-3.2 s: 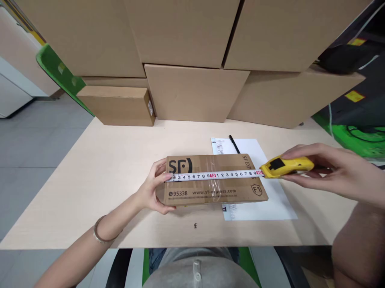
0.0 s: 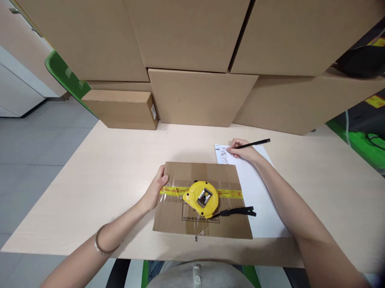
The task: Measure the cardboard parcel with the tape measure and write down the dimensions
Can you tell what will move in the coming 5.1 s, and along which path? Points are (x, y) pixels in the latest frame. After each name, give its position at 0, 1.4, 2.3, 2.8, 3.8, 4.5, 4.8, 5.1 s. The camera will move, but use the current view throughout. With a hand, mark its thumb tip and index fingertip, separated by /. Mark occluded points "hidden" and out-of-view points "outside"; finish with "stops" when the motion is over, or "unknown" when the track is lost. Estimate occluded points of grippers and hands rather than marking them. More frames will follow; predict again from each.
yellow tape measure: (203, 198) (204, 196) (223, 180) (268, 187) (236, 234) (218, 148) (226, 176) (240, 228)
black pen: (251, 144) (244, 167) stops
left hand: (168, 173)/(174, 167) (153, 170)/(177, 168) (167, 180)/(177, 168) (167, 179)/(177, 168) (209, 258)/(214, 235) (219, 283)/(230, 236) outside/(228, 244) (186, 273)/(194, 234)
right hand: (224, 150)/(233, 149) (197, 210)/(204, 178) (218, 196)/(213, 180) (261, 199)/(257, 183) (243, 242)/(229, 242) (223, 151)/(209, 148) (231, 182)/(217, 179) (247, 236)/(235, 228)

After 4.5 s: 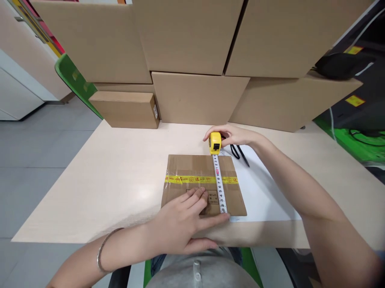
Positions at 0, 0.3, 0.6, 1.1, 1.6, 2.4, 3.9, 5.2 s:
cardboard parcel with yellow tape: (203, 185) (203, 185) (200, 184) (200, 183) (218, 180) (218, 178) (200, 186) (201, 187)
yellow tape measure: (215, 142) (223, 165) (236, 209) (261, 171) (267, 151) (284, 166) (202, 187) (202, 188)
black pen: (243, 155) (243, 155) (243, 155) (243, 155) (243, 155) (243, 155) (243, 155) (245, 135)
left hand: (219, 253)/(228, 215) (213, 270)/(226, 222) (190, 237)/(196, 207) (161, 163)/(169, 151) (180, 207)/(172, 161) (179, 209)/(179, 174) (168, 163)/(175, 163) (168, 162)/(175, 160)
right hand: (220, 143)/(207, 141) (227, 168)/(215, 165) (242, 213)/(231, 205) (254, 178)/(251, 172) (258, 160)/(263, 133) (280, 174)/(273, 157) (195, 190)/(205, 181) (221, 144)/(231, 144)

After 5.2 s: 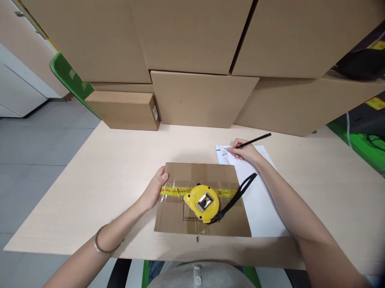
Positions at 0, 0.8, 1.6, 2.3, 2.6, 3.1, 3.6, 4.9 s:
yellow tape measure: (203, 202) (203, 202) (203, 202) (195, 202) (170, 184) (261, 185) (247, 185) (221, 159)
black pen: (252, 141) (251, 141) (238, 152) (236, 158) stops
left hand: (166, 171)/(175, 167) (167, 171)/(175, 167) (166, 174)/(172, 160) (157, 171)/(177, 169) (150, 171)/(175, 165) (167, 181)/(178, 171) (167, 180)/(178, 171) (215, 272)/(229, 234)
right hand: (225, 149)/(236, 149) (223, 150)/(235, 149) (238, 160)/(246, 168) (187, 214)/(190, 190) (166, 196)/(159, 176) (252, 196)/(248, 178) (240, 198)/(237, 182) (229, 162)/(214, 164)

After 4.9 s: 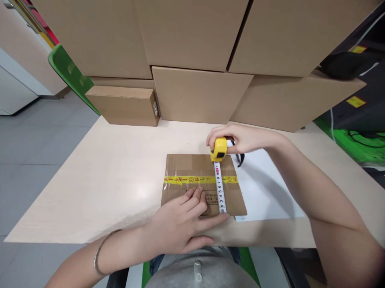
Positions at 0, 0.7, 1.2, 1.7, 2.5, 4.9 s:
cardboard parcel with yellow tape: (203, 185) (203, 185) (201, 187) (200, 185) (214, 182) hidden
yellow tape measure: (220, 149) (215, 140) (234, 214) (258, 172) (178, 167) (202, 186)
left hand: (216, 246)/(228, 214) (218, 250)/(228, 213) (198, 231)/(199, 202) (161, 167)/(169, 154) (175, 210)/(154, 162) unknown
right hand: (227, 151)/(213, 153) (223, 142)/(210, 143) (246, 219)/(232, 212) (256, 173)/(254, 178) (173, 179)/(171, 159) (214, 155)/(219, 162)

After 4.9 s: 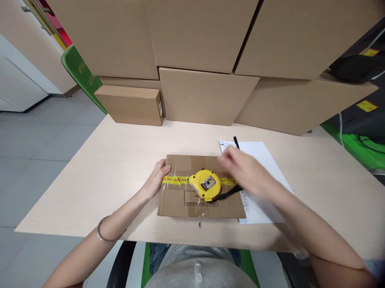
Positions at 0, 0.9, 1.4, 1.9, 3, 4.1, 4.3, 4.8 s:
yellow tape measure: (206, 185) (206, 185) (206, 185) (206, 185) (206, 185) (172, 172) (177, 173) (257, 177)
black pen: (237, 144) (234, 151) (252, 145) (251, 144) (235, 139) (240, 150) stops
right hand: (219, 155)/(223, 162) (231, 156)/(234, 162) (225, 150)/(233, 150) (226, 151)/(234, 151) (229, 147)/(241, 154) (169, 182)/(163, 163) (175, 182)/(164, 165) (253, 187)/(252, 177)

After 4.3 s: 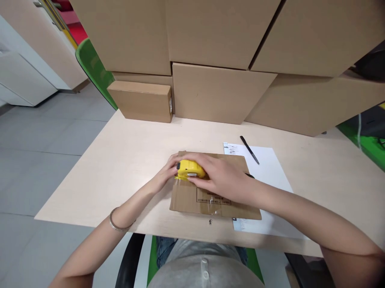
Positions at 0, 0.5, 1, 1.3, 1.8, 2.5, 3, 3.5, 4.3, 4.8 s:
cardboard parcel with yellow tape: (214, 186) (213, 184) (214, 184) (213, 185) (212, 184) (214, 184) (218, 185) (215, 182) (224, 180) (226, 179)
yellow tape measure: (191, 170) (272, 176) (240, 164) (196, 166) (248, 209) (229, 141) (254, 218) (281, 178) (194, 160) (286, 168)
left hand: (176, 165)/(187, 158) (179, 168)/(188, 162) (179, 167)/(187, 162) (171, 161)/(190, 160) (227, 235)/(227, 210) (230, 244)/(242, 214) (209, 212)/(212, 187) (175, 164)/(179, 144) (181, 204)/(165, 157) (182, 203)/(186, 169)
right hand: (189, 178)/(178, 161) (268, 186)/(266, 177) (237, 175)/(233, 165) (201, 173)/(193, 165) (252, 210)/(242, 210) (233, 147)/(224, 142) (262, 220)/(251, 213) (271, 188)/(266, 176) (192, 173)/(188, 157) (280, 180)/(272, 165)

